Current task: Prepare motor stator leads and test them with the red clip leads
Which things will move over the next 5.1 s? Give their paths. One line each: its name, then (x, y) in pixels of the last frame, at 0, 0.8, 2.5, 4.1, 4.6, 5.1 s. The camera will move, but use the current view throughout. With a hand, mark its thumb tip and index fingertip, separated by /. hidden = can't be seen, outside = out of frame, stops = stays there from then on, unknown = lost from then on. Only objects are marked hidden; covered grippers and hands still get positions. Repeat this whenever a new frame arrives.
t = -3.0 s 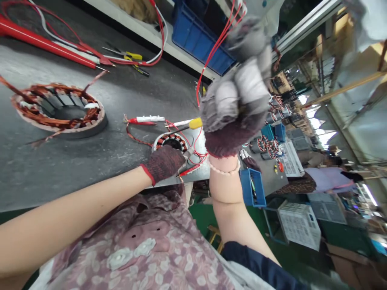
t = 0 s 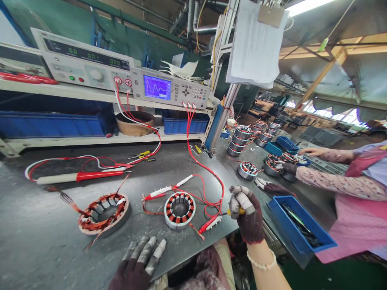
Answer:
yellow-handled screwdriver: (233, 212) (230, 211) (148, 176) stops
motor stator with white rim: (180, 209) (180, 209) (180, 209) hidden (181, 217) (187, 223)
white test clip with red lead: (185, 180) (185, 180) (185, 180) (187, 187) (177, 196) hidden
left hand: (140, 276)/(160, 248) (144, 273)/(162, 245) (172, 254)/(178, 232) unknown
right hand: (236, 193)/(232, 193) (233, 194)/(229, 194) (218, 211)/(215, 194) (185, 179)/(185, 187) (174, 189)/(176, 180) (198, 223)/(202, 222)

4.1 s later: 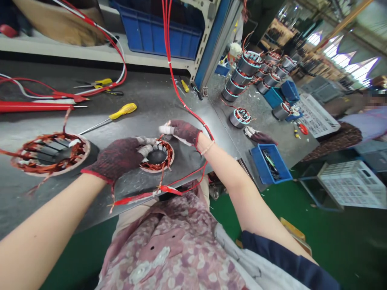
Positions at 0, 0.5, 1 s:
motor stator with white rim: hidden (159, 162) (166, 166)
white test clip with red lead: (164, 131) (154, 141) hidden
right hand: (161, 122)/(163, 132) (148, 133)/(151, 123) (178, 165)/(183, 164)

